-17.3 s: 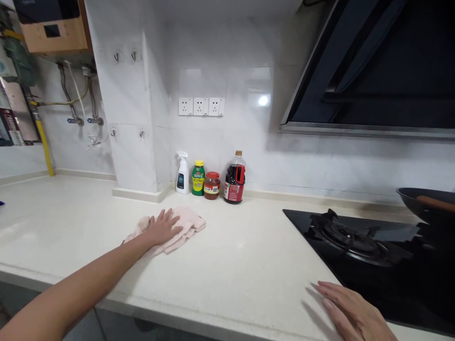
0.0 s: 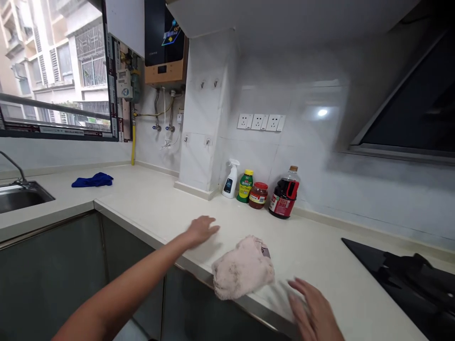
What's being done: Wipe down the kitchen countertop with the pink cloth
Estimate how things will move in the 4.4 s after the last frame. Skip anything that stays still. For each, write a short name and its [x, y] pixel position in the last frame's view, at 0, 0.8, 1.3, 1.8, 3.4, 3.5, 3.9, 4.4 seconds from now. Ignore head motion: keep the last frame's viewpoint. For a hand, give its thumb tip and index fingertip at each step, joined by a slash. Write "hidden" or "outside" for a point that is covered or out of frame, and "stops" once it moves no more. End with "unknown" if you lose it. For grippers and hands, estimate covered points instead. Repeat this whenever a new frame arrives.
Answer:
pink cloth: [243, 268] [217, 224] [253, 231] [292, 238] [323, 250] [339, 257] [354, 296] [312, 255]
left hand: [218, 229]/[215, 222] [181, 228]/[179, 221] stops

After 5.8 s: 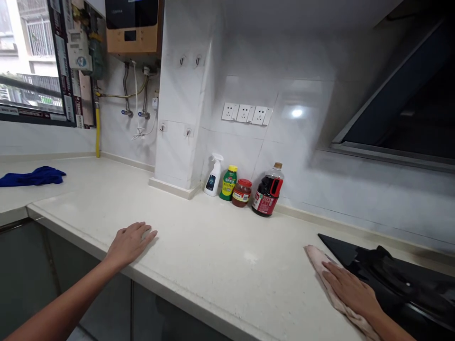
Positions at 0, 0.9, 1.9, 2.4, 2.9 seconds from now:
pink cloth: [337, 290] [171, 252] [285, 288] [350, 309] [260, 287]
right hand: [325, 274]/[321, 265] [157, 248]/[156, 238] unknown

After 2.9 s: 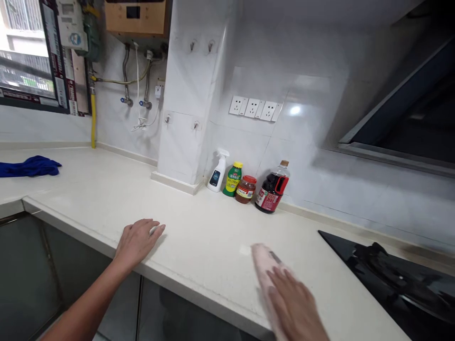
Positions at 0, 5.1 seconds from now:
pink cloth: [272, 282] [109, 247]
left hand: [162, 228]/[159, 227] [104, 257]/[115, 235]

